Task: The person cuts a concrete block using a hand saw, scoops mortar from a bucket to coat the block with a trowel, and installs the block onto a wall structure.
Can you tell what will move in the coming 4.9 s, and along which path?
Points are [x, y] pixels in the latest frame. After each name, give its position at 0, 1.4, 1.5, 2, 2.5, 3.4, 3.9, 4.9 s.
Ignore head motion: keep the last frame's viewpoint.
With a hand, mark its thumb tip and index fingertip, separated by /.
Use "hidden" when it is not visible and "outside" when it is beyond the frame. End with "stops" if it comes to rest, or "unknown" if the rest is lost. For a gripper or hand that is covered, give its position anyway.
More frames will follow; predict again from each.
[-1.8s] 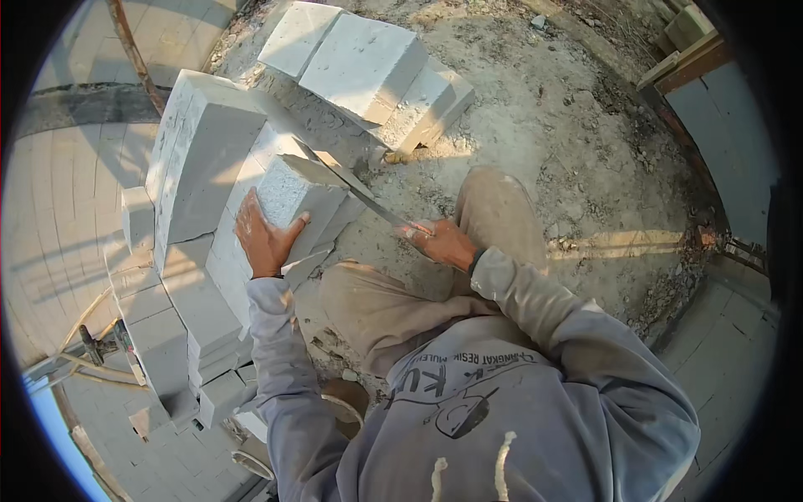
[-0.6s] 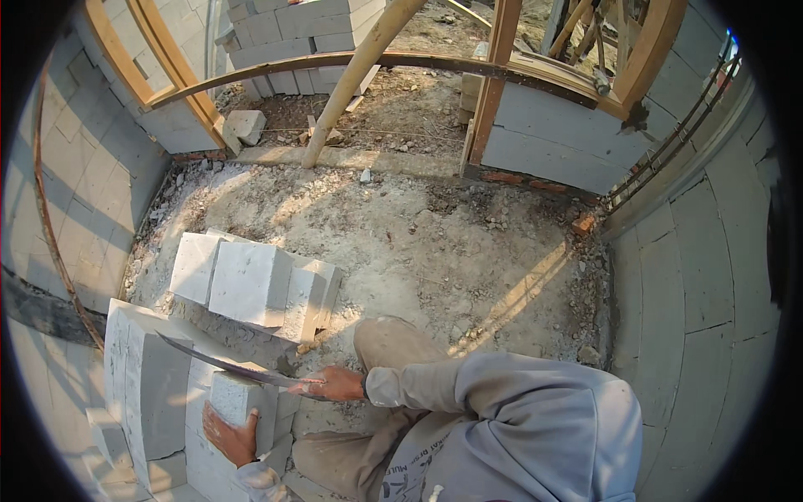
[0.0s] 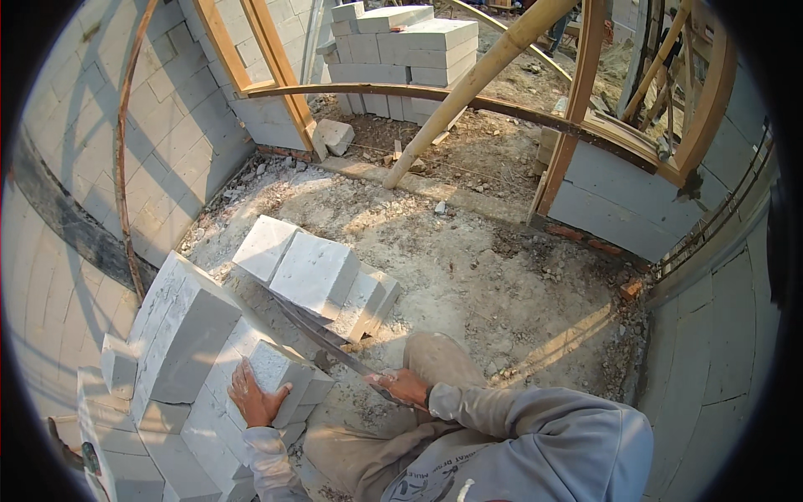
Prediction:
hand saw with orange handle: [341, 355] [360, 332] [349, 330] [319, 358] [335, 343] [283, 392] [277, 388] [288, 392]
notched white concrete block: [279, 380] [268, 388] [268, 388] [261, 392] [253, 392] [251, 384] [251, 384] [263, 374]
left hand: [289, 390]/[242, 360] [261, 399]/[234, 380] [258, 400]/[230, 380] [261, 388]/[218, 377] [235, 383]/[227, 382] [290, 421]/[301, 414] [301, 398]/[312, 400] [243, 370]/[229, 373]
right hand: [375, 380]/[378, 384] [424, 363]/[420, 359] [417, 360]/[410, 349] [382, 377]/[376, 369] [391, 372]/[387, 365] [344, 402]/[340, 414] [367, 430]/[348, 402] [356, 427]/[357, 414]

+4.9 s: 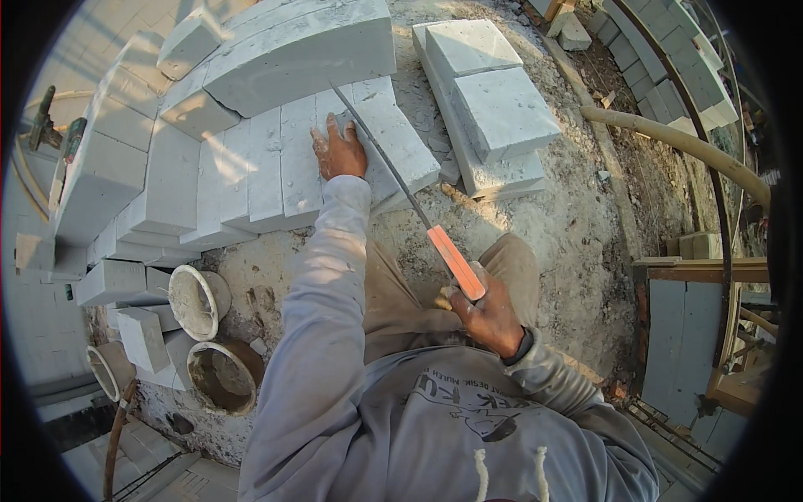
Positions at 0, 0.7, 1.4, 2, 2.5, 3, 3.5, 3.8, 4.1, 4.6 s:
hand saw with orange handle: [408, 195] [402, 190] [428, 227] [383, 150] [397, 170] [396, 178] [400, 178] [413, 180] [432, 213] [423, 191]
right hand: [448, 294]/[457, 279] [443, 280]/[447, 271] [474, 328]/[472, 313] [433, 255]/[436, 242] [443, 268]/[444, 256] [445, 275]/[443, 263] [450, 275]/[448, 262] [467, 285]/[460, 265] [483, 312]/[475, 293] [475, 291]/[467, 273]

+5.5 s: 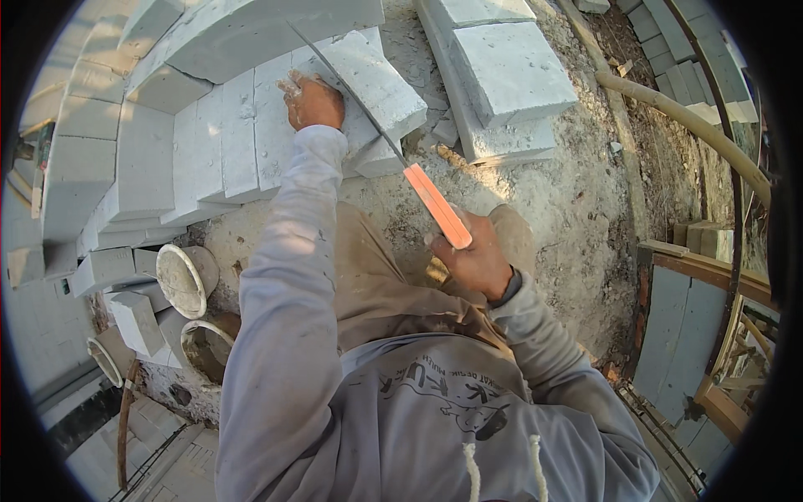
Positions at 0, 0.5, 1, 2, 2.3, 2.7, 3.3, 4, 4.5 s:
hand saw with orange handle: [383, 134] [365, 137] [388, 166] [384, 145] [407, 198] [395, 190] [370, 133] [379, 152] [389, 157]
notched white concrete block: [361, 97] [356, 103] [353, 96] [366, 85] [364, 91] [353, 93] [353, 92] [360, 113] [351, 109]
left hand: [305, 82]/[276, 78] [311, 87]/[286, 78] [313, 83]/[287, 76] [318, 74]/[289, 62] [312, 79]/[286, 67] [308, 78]/[286, 66] [305, 66]/[286, 58] [308, 90]/[290, 85] [308, 92]/[288, 84]
right hand: [437, 263]/[436, 247] [439, 265]/[441, 259] [450, 291]/[461, 288] [447, 283]/[455, 277] [448, 326]/[451, 321] [434, 316]/[437, 306] [405, 231]/[416, 225] [428, 252]/[435, 243] [450, 263]/[449, 255]

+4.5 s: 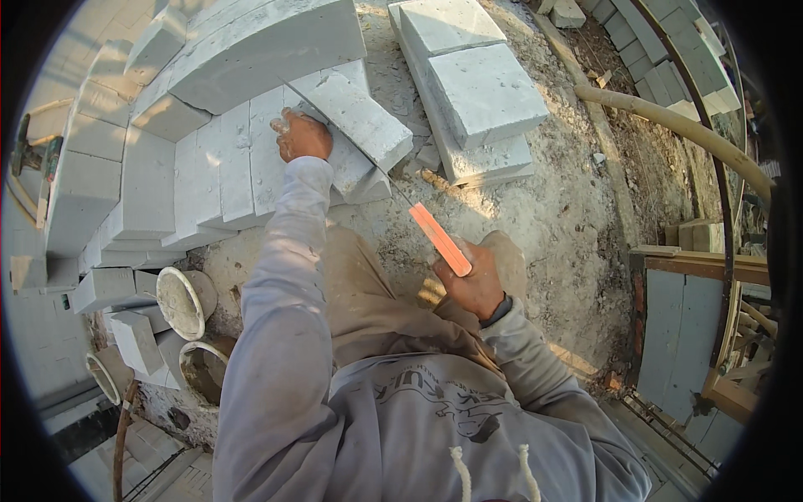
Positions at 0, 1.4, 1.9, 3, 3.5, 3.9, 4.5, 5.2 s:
hand saw with orange handle: [383, 173] [399, 211] [398, 196] [348, 142] [509, 83] [534, 51] [518, 54] [521, 22]
notched white concrete block: [351, 132] [346, 133] [353, 128] [347, 123] [519, 44] [527, 27] [529, 29] [518, 36]
left hand: [311, 117]/[294, 109] [300, 113]/[288, 109] [311, 112]/[296, 109] [335, 181]/[340, 190] [486, 122]/[457, 140] [494, 68]/[478, 88] outside [481, 7]/[464, 27]
right hand: [441, 271]/[440, 264] [448, 297]/[445, 284] [443, 276]/[442, 265] [406, 233]/[414, 228] [605, 214]/[603, 211] [568, 115]/[572, 122] [549, 131]/[552, 147] [553, 64]/[560, 79]

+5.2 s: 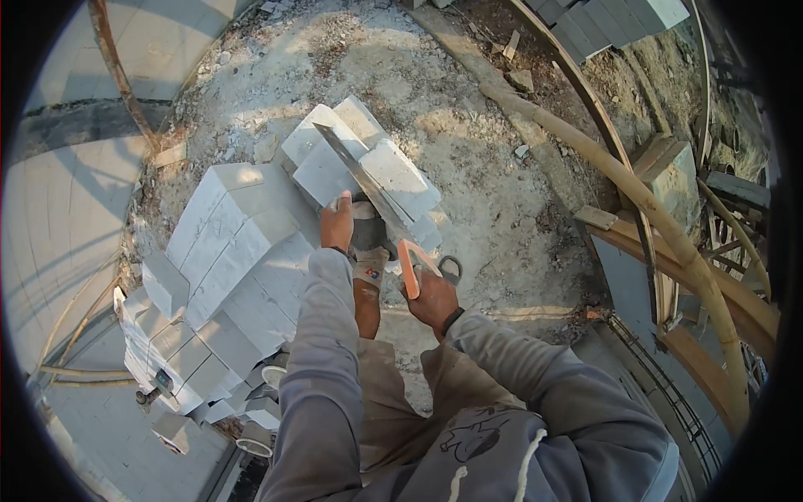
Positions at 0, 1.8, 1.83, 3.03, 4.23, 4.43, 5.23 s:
hand saw with orange handle: [380, 203] [385, 159] [382, 154] [401, 171] [399, 153] [395, 147] [404, 151]
notched white concrete block: [386, 188] [401, 178] [401, 169] [406, 171] stops
left hand: [348, 184]/[347, 190] [376, 141]/[366, 137] [375, 145]/[365, 140] [379, 150]/[360, 144] [366, 146]/[356, 143] [368, 147]/[354, 143] [371, 142]/[351, 136]
right hand: [407, 259]/[417, 258] [392, 214]/[403, 211] [392, 233]/[403, 231] [409, 242]/[415, 236] [391, 221]/[404, 204] [394, 216]/[405, 203] [410, 230]/[419, 223]

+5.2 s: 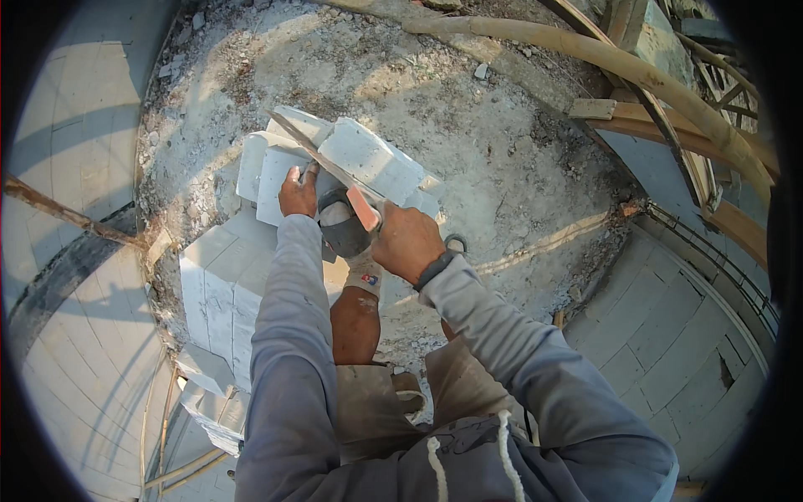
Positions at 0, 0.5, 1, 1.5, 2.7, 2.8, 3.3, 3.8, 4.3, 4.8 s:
hand saw with orange handle: [330, 167] [324, 161] [331, 190] [372, 230] [338, 186] [384, 240] [397, 243] [394, 244] [383, 221] [356, 195]
notched white concrete block: [359, 169] [361, 168] [346, 178] [348, 177] [350, 178] [341, 179] [347, 178] [347, 178] [349, 172] [353, 172]
left hand: [306, 164]/[287, 167] [311, 171]/[295, 174] [304, 173]/[290, 174] [301, 175]/[289, 179] [300, 174]/[290, 177] [297, 178]/[289, 181] [297, 175]/[289, 180] [297, 175]/[289, 179] [303, 173]/[295, 177] [305, 170]/[296, 175]
right hand: [380, 248]/[386, 234] [369, 242]/[376, 225] [392, 280]/[398, 264] [423, 307]/[422, 288] [397, 275]/[401, 259] [438, 318]/[439, 299] [444, 320]/[446, 298] [445, 320]/[449, 308] [436, 297]/[439, 282] [408, 275]/[414, 260]

